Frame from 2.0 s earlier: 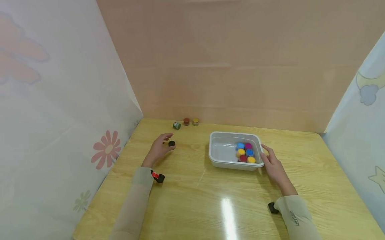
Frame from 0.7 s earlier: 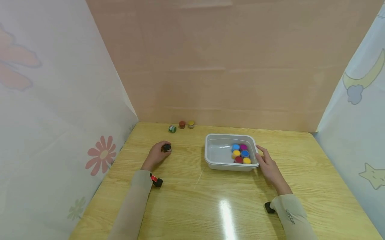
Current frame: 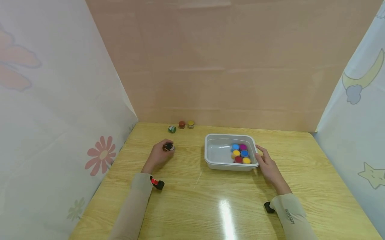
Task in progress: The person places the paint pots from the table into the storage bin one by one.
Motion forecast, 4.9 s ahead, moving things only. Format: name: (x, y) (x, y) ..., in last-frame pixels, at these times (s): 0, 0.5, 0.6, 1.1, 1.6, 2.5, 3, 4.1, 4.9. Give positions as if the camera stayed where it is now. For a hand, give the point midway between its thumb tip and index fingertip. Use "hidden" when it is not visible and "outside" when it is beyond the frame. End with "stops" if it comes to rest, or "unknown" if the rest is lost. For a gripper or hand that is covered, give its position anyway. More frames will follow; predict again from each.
black paint pot: (169, 147) (174, 144) (175, 144) (180, 143) (191, 140) (213, 139) (221, 140) (227, 144) (228, 146)
left hand: (175, 148) (181, 145) (182, 145) (187, 143) (198, 140) (220, 138) (228, 141) (233, 146) (235, 148)

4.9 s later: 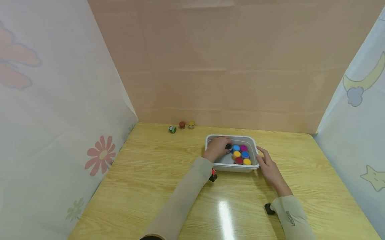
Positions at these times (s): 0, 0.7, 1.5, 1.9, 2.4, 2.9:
left hand: (235, 149) (235, 149) (235, 149) (236, 148) (228, 134) (204, 124)

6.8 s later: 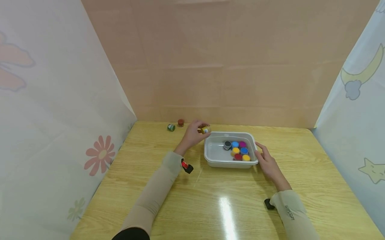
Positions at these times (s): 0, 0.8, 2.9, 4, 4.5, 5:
ochre yellow paint pot: (205, 130) (216, 134) (230, 147) (229, 151) stops
left hand: (213, 130) (224, 135) (236, 149) (235, 152) (235, 152) (234, 149)

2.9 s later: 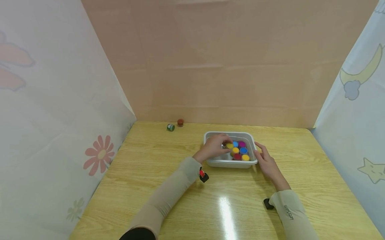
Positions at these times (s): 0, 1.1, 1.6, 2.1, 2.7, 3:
left hand: (236, 149) (234, 152) (234, 152) (233, 149) (213, 124) unknown

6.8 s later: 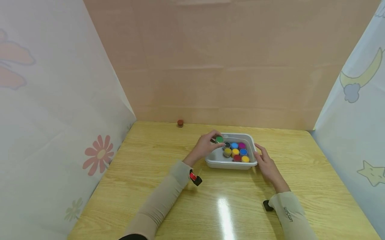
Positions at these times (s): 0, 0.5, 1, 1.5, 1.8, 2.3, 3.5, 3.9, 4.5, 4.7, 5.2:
green paint pot: (219, 140) (224, 144) (227, 147) (230, 151) (230, 153) (230, 155) stops
left hand: (227, 143) (233, 147) (236, 149) (239, 154) (239, 156) (237, 159) (235, 161) stops

